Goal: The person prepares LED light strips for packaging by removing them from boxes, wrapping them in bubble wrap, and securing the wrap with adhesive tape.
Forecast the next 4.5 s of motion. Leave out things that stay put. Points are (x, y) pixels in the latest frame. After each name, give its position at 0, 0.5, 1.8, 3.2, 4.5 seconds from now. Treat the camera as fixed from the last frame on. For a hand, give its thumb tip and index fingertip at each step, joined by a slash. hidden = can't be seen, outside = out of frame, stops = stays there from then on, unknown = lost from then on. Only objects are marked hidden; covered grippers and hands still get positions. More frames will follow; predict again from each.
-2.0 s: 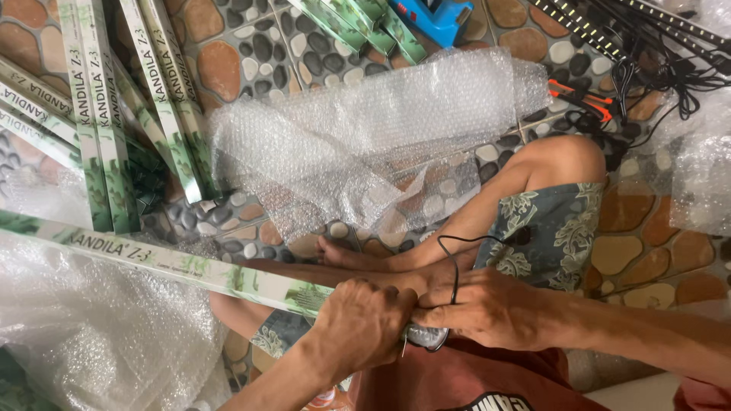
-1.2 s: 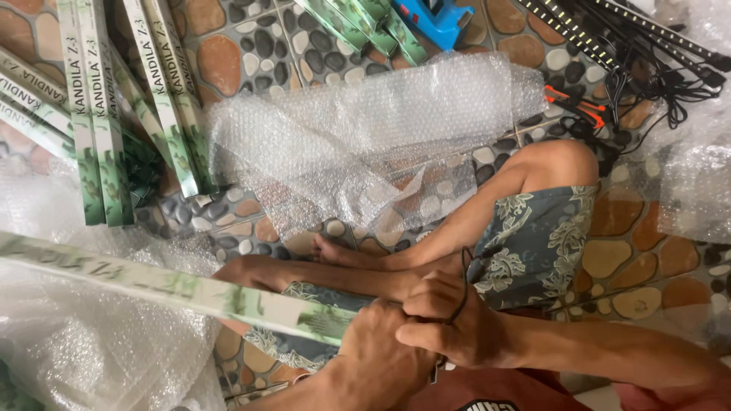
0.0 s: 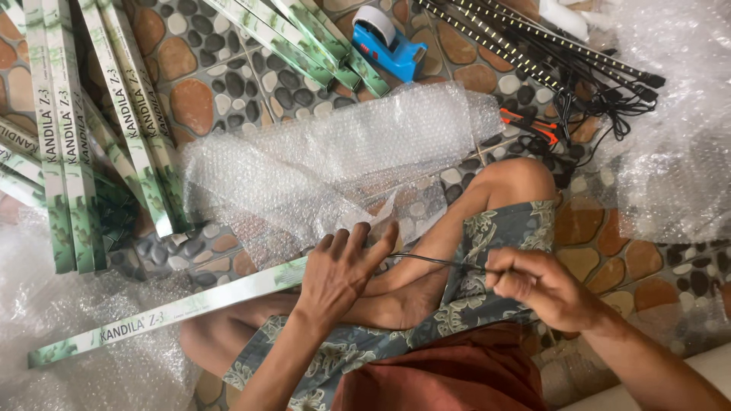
long green and white Kandila box: (194, 306) (197, 324) (194, 316) (195, 318) (203, 339)
bubble-wrapped LED light with black cord: (428, 260) (390, 263) (413, 272) (404, 291) (396, 328)
left hand: (375, 249)/(392, 229) (383, 270)/(396, 260) (378, 268)/(375, 277) (381, 279)/(381, 277) (386, 337)/(375, 312)
right hand: (503, 281)/(499, 296) (402, 271)/(390, 266) (453, 296)/(457, 309) (397, 312)/(384, 289) (409, 340)/(401, 331)

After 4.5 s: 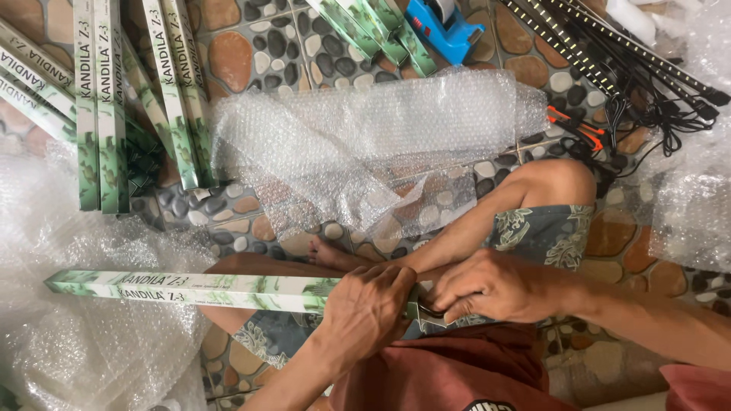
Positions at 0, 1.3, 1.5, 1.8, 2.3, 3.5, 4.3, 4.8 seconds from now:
long green and white Kandila box: (228, 290) (230, 291) (229, 290) (237, 270) (238, 265) (235, 275) (244, 260) (242, 264)
bubble-wrapped LED light with black cord: (429, 308) hidden hidden (452, 283) (446, 293) hidden hidden hidden
left hand: (409, 317)/(403, 290) (425, 331)/(425, 324) (431, 326)/(433, 323) (424, 301)/(417, 283) (430, 317)/(415, 274) (432, 313)/(430, 301) (426, 323)/(414, 280) (439, 296)/(417, 285)
right hand: (443, 322)/(433, 312) (402, 342)/(385, 337) (401, 329)/(388, 327) (455, 315)/(428, 238) (480, 305)/(467, 287) (435, 312)/(452, 303) (447, 298)/(436, 268) (438, 314)/(449, 276)

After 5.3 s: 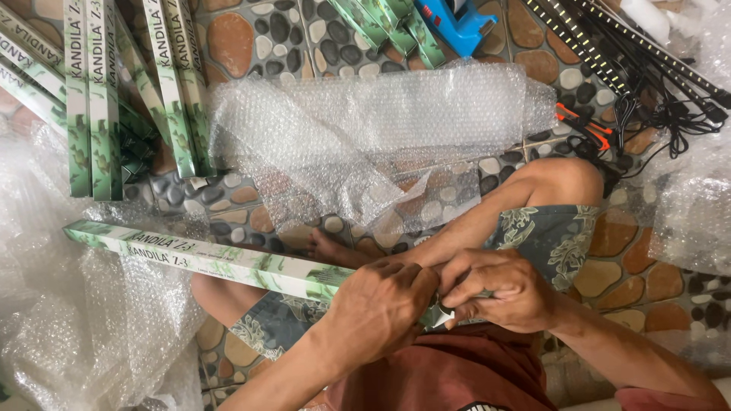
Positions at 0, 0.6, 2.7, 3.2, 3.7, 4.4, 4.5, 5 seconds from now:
long green and white Kandila box: (160, 43) (160, 43) (361, 208) (371, 320) stops
black LED light tube with cord: (651, 51) (651, 51) (651, 51) (651, 51) outside (433, 24) (381, 125) (431, 282)
left hand: (417, 305)/(421, 293) (434, 296)/(434, 267) unknown
right hand: (445, 321)/(449, 305) (437, 301)/(445, 258) (536, 58)/(522, 53) (685, 132)/(701, 119) (670, 37)/(677, 28) (487, 52)/outside (497, 23)/outside (455, 291)/(456, 274)

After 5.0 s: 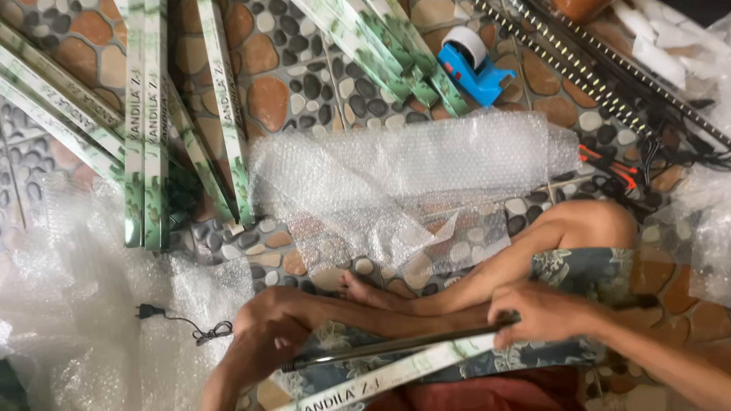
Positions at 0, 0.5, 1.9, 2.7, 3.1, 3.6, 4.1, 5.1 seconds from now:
black LED light tube with cord: (468, 332) (450, 310) (448, 317) (433, 194) (410, 201) (417, 195) (420, 191) (420, 176)
bubble wrap sheet: (394, 194) (398, 194) (415, 192) (415, 192) (415, 192) (418, 184) (422, 179) (424, 164)
left hand: (292, 343)/(297, 340) (359, 217)/(377, 193) (334, 340)/(336, 322) (250, 234)/(243, 238) (382, 227)/(372, 201) (397, 217)/(392, 198) (388, 189)/(383, 189) (412, 183)/(401, 179)
right hand: (493, 341)/(493, 322) (466, 243)/(462, 235) (489, 313)/(489, 300) (457, 196)/(456, 182) (451, 199)/(455, 187) (460, 206)/(464, 196) (463, 182)/(468, 174) (442, 175)/(443, 151)

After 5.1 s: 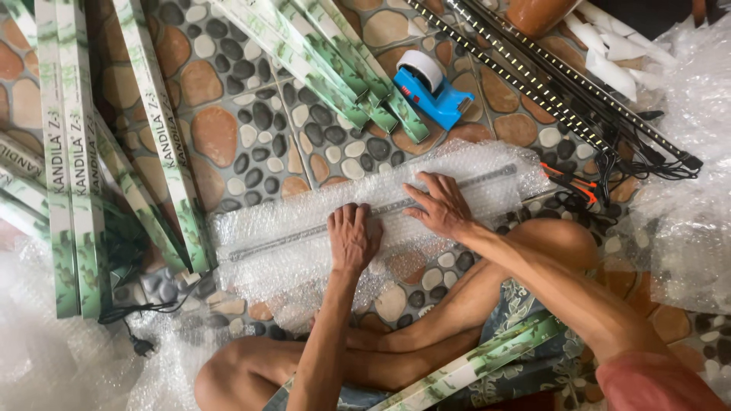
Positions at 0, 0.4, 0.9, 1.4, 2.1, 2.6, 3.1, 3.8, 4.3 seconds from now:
black LED light tube with cord: (383, 210) (344, 257) (351, 263) (372, 260) (360, 250) (382, 213) (303, 201) (263, 214) (279, 265)
bubble wrap sheet: (383, 208) (347, 258) (354, 262) (374, 259) (364, 247) (387, 210) (307, 197) (254, 222) (265, 320)
left hand: (375, 217)/(363, 213) (323, 274)/(317, 278) (355, 320)/(349, 304) (388, 329)/(379, 297) (381, 273)/(365, 293) (399, 245)/(389, 264) (334, 232)/(327, 254) (283, 191)/(284, 209) (258, 346)/(210, 333)
right hand: (404, 210)/(404, 184) (437, 180)/(428, 177) (463, 98)/(462, 96) (426, 139)/(436, 141) (471, 102)/(467, 98) (395, 196)/(409, 194) (458, 104)/(462, 95) (353, 273)/(356, 263) (287, 347)/(307, 356)

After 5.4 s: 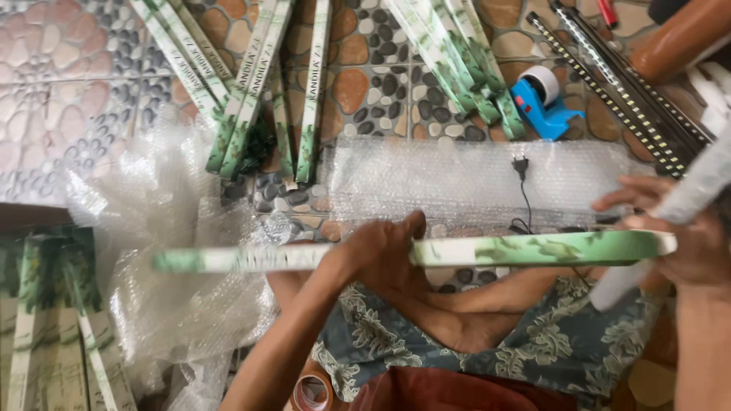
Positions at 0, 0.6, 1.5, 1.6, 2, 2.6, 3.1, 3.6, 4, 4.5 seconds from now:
long green and white Kandila box: (405, 253) (334, 223) (337, 143) (330, 136) (332, 121) (264, 162) (265, 215) (255, 189) (264, 200) (250, 220)
black LED light tube with cord: (691, 194) (481, 150) (562, 206) (542, 206) (543, 225) (493, 285) (417, 264) (377, 187) (430, 235) (452, 270)
bubble wrap sheet: (691, 194) (481, 150) (562, 206) (542, 206) (543, 225) (493, 285) (417, 264) (377, 186) (418, 239) (452, 270)
left hand: (412, 269)/(409, 240) (351, 251)/(352, 226) (501, 125)/(475, 99) (491, 113)/(470, 73) (478, 111)/(478, 43) (375, 227)/(449, 243) (406, 273)/(402, 240) (335, 202)/(341, 170) (379, 245)/(386, 218) (431, 283)/(440, 250)
right hand: (632, 223)/(617, 184) (491, 275)/(476, 241) (632, 316)/(615, 315) (619, 320)/(599, 322) (626, 332)/(588, 321) (557, 320)/(560, 317) (560, 311)/(542, 288) (552, 270)/(562, 275) (684, 243)/(647, 234) (489, 271)/(497, 254)

